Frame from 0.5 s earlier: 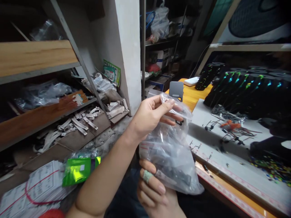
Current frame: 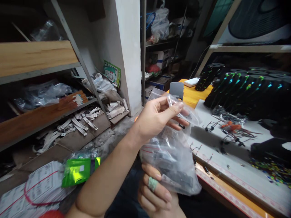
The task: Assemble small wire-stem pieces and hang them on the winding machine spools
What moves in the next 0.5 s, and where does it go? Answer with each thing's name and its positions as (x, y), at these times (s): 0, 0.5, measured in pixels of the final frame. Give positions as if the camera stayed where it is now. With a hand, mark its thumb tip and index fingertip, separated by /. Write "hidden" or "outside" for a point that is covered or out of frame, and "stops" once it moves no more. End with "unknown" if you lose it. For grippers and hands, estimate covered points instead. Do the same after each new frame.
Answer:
clear plastic bag of parts and white beads: (172, 148) (180, 149)
left hand: (186, 103)/(187, 111) (220, 108)/(217, 126)
right hand: (158, 170)/(159, 182) (140, 170)/(131, 171)

